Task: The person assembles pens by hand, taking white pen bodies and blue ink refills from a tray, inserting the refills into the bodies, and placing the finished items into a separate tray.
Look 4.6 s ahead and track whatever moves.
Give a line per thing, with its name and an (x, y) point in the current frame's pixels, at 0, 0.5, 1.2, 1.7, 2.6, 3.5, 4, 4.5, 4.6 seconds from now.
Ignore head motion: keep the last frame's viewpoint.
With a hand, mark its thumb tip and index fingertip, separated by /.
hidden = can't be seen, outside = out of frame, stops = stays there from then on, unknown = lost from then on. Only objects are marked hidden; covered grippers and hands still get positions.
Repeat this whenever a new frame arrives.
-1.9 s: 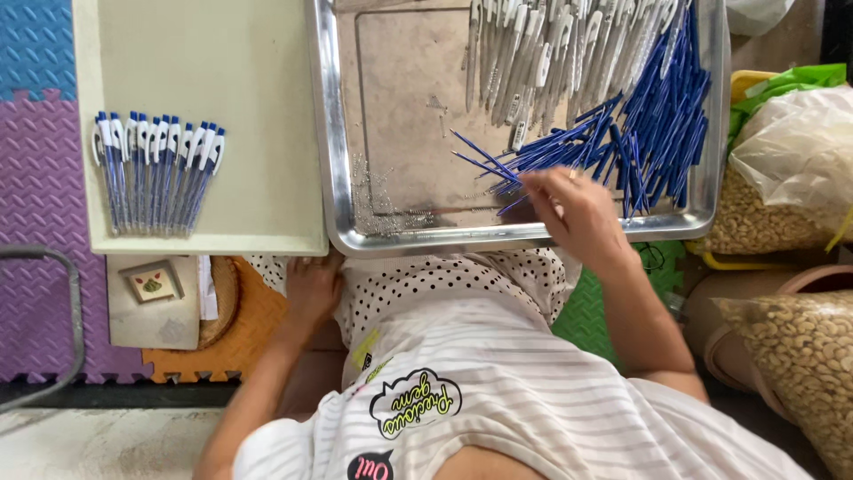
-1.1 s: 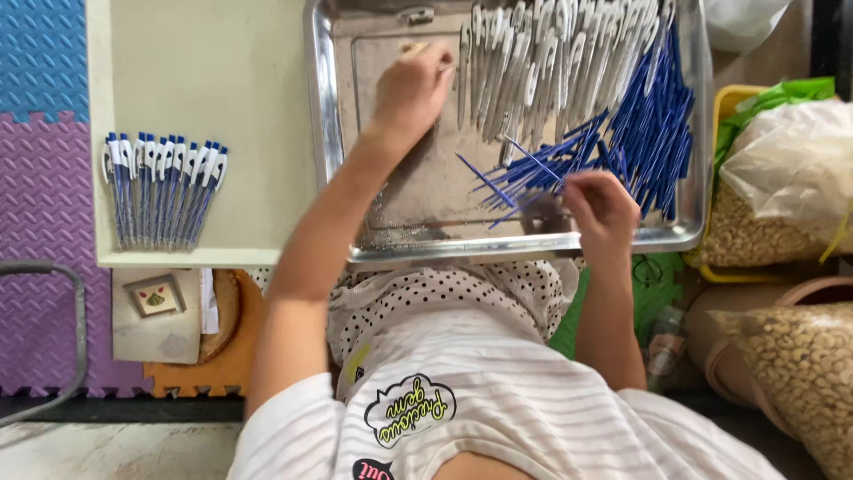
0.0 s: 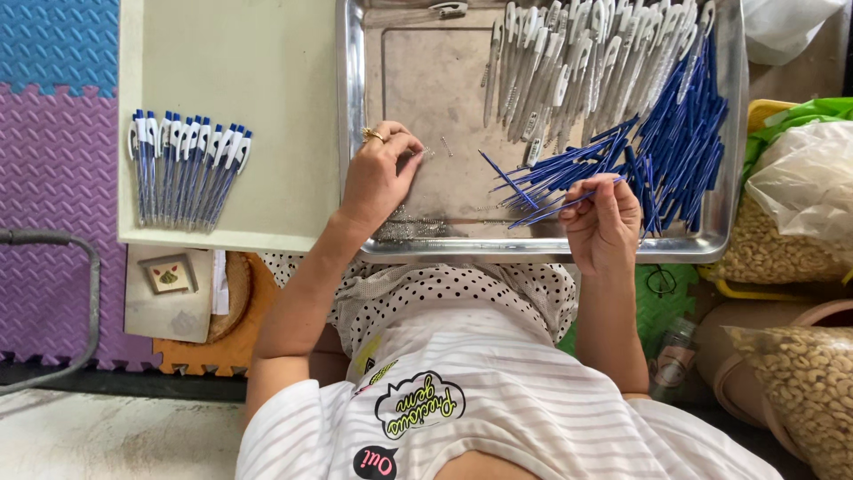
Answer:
blue ink refill: (570, 203) (534, 194) (477, 196) (452, 199) (457, 194) (497, 190) (528, 211) (501, 217) (500, 212)
small metal spring: (422, 153) (430, 189) (434, 210) (419, 206) (418, 202) (428, 199) (444, 227) (455, 231) (461, 229)
left hand: (418, 158)/(419, 151) (426, 202)/(431, 194) (426, 217)/(433, 202) (418, 213)/(415, 206) (420, 212)/(410, 200) (422, 211)/(423, 199) (435, 237)/(433, 221) (446, 238)/(444, 226) (450, 239)/(448, 227)
right hand: (612, 187)/(592, 185) (539, 190)/(529, 183) (438, 202)/(440, 203) (425, 205)/(425, 200) (427, 202)/(424, 197) (486, 202)/(460, 198) (561, 205)/(525, 210) (522, 209)/(489, 213) (505, 211)/(480, 211)

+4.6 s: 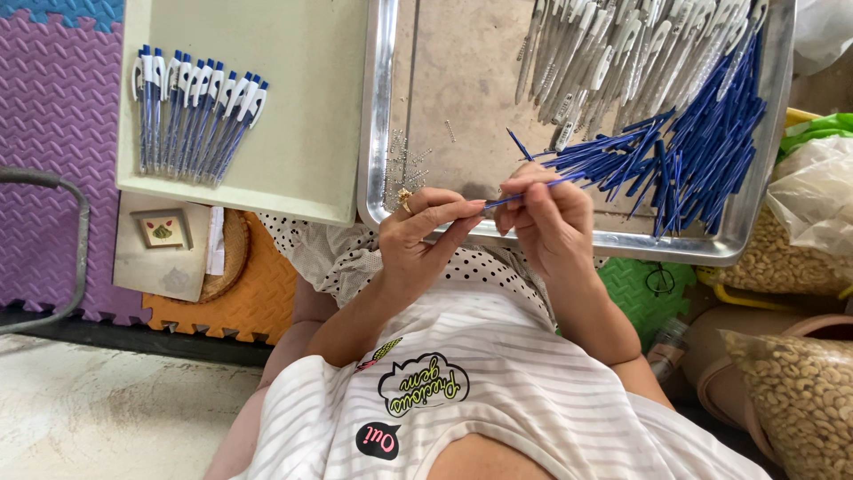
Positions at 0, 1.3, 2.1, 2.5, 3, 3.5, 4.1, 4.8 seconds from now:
blue ink refill: (530, 192) (621, 240) (608, 202) (603, 202) (593, 161) (582, 133) (501, 195) (439, 178)
clear pen body with white clip: (568, 123) (602, 80) (501, 214) (520, 214) (520, 215) (517, 206) (523, 186) (463, 162)
small metal spring: (489, 205) (600, 256) (544, 215) (542, 210) (547, 191) (545, 171) hidden hidden
left hand: (478, 215)/(478, 202) (571, 125)/(597, 126) (511, 223)/(507, 202) (519, 222)/(523, 206) (516, 218)/(529, 202) (520, 197)/(539, 177) (522, 166)/(533, 155) (441, 158)/(448, 135)
right hand: (537, 191)/(509, 189) (638, 232)/(627, 224) (644, 203)/(624, 188) (636, 203)/(615, 191) (602, 150)/(589, 148) (579, 128)/(615, 84) (564, 143)/(559, 127) (742, 179)/(739, 171)

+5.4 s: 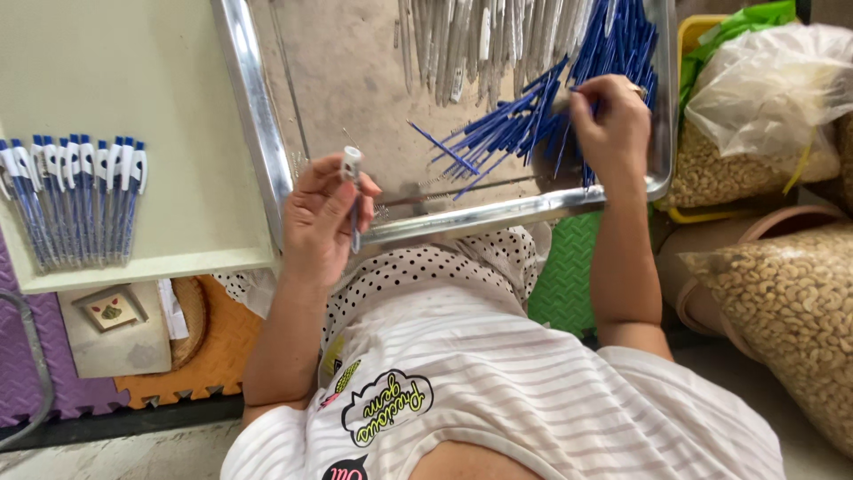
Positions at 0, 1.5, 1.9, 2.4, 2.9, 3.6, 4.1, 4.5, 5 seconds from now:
clear pen body with white clip: (352, 193) (420, 205) (420, 199) (422, 191) (422, 194) (427, 188) (417, 194) (423, 185) (442, 186)
blue pen plunger: hidden (461, 157) (445, 154) (445, 146) (449, 151) (456, 147) (446, 158) (440, 151) (472, 145)
left hand: (357, 187)/(356, 165) (428, 221)/(435, 189) (425, 217)/(433, 181) (424, 214)/(428, 177) (426, 215)/(432, 188) (424, 219)/(448, 179) (425, 213)/(430, 233) (428, 211)/(443, 204) (441, 228)/(468, 175)
right hand: (570, 95)/(577, 97) (475, 155)/(472, 136) (455, 153)/(443, 136) (448, 150)/(433, 142) (451, 160)/(436, 152) (458, 111)/(382, 142) (457, 129)/(384, 192) (440, 135)/(378, 176) (465, 148)/(457, 132)

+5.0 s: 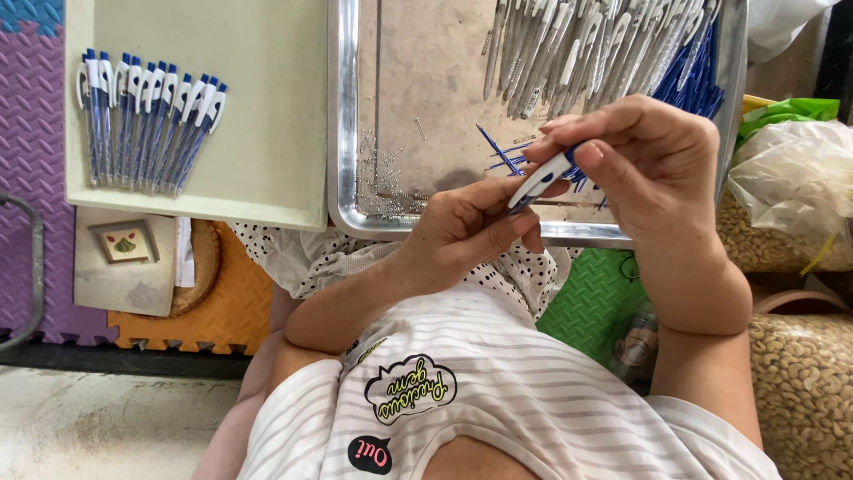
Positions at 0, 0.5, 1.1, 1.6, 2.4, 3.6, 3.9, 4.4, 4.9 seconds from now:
clear pen body with white clip: (537, 184) (544, 187) (548, 185) (545, 178) (534, 173) (504, 151) (297, 84) (218, 125) (204, 141)
blue pen plunger: (578, 152) (582, 154) (576, 150) (574, 146) (570, 141) (528, 118) (311, 58) (237, 93) (243, 94)
left hand: (526, 223)/(558, 181) (533, 227)/(567, 189) (539, 225)/(574, 188) (538, 221)/(569, 178) (524, 205)/(543, 156) (497, 177)/(510, 145) (290, 94)/(290, 96) (221, 134)/(199, 110) (354, 141)/(363, 131)
right hand: (580, 151)/(567, 137) (589, 153)/(592, 146) (593, 158)/(582, 137) (593, 181)/(573, 125) (602, 113)/(480, 126) (486, 185)/(502, 80) (591, 184)/(585, 122) (642, 190)/(630, 158) (595, 194)/(595, 173)

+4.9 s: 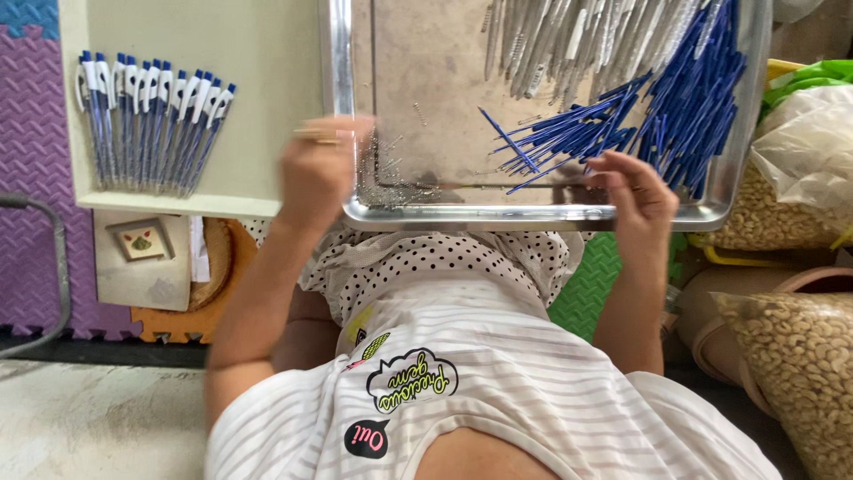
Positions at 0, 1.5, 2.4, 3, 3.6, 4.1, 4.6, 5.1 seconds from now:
blue ink refill: (509, 141) (501, 199) (573, 197) (582, 198) (589, 186) (590, 196) (582, 197) (571, 180)
clear pen body with white clip: (493, 36) (493, 36) (493, 36) (493, 36) (493, 36) (501, 16) outside (444, 209)
small metal spring: hidden (462, 194) (553, 208) (565, 208) (585, 194) (577, 207) (564, 205) (523, 197)
left hand: (352, 131)/(361, 120) (448, 195)/(452, 185) (400, 318)/(408, 312) (342, 405)/(357, 422) (519, 418)/(556, 424) (508, 79)/(524, 76) (467, 24)/outside (427, 245)/(453, 182)
right hand: (605, 176)/(605, 153) (538, 200)/(532, 197) (592, 191)/(580, 178) (604, 191)/(594, 174) (610, 179)/(603, 165) (610, 189)/(606, 180) (605, 189)/(599, 179) (604, 173)/(588, 161)

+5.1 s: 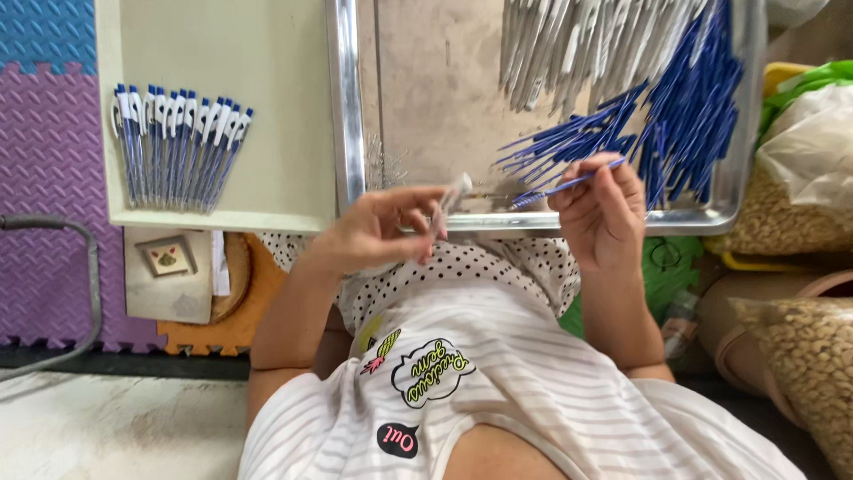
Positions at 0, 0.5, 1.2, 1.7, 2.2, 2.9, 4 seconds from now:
blue ink refill: (570, 183) (556, 193) (502, 186) (438, 229) (331, 201) (356, 208) (378, 226)
clear pen body with white clip: (445, 213) (445, 258) (454, 241) (440, 223) (317, 186) (346, 191) (371, 208)
small metal spring: (525, 201) (495, 218) hidden hidden hidden hidden hidden
left hand: (429, 248)/(453, 187) (432, 281)/(460, 229) (445, 265)/(469, 213) (438, 246)/(447, 194) (336, 208)/(303, 166) (359, 213)/(328, 164) (379, 238)/(353, 178)
right hand: (605, 175)/(588, 164) (598, 183)/(580, 176) (505, 187)/(513, 141) (473, 216)/(455, 170) (584, 170)/(580, 164) (550, 184)/(547, 180) (574, 176)/(571, 173)

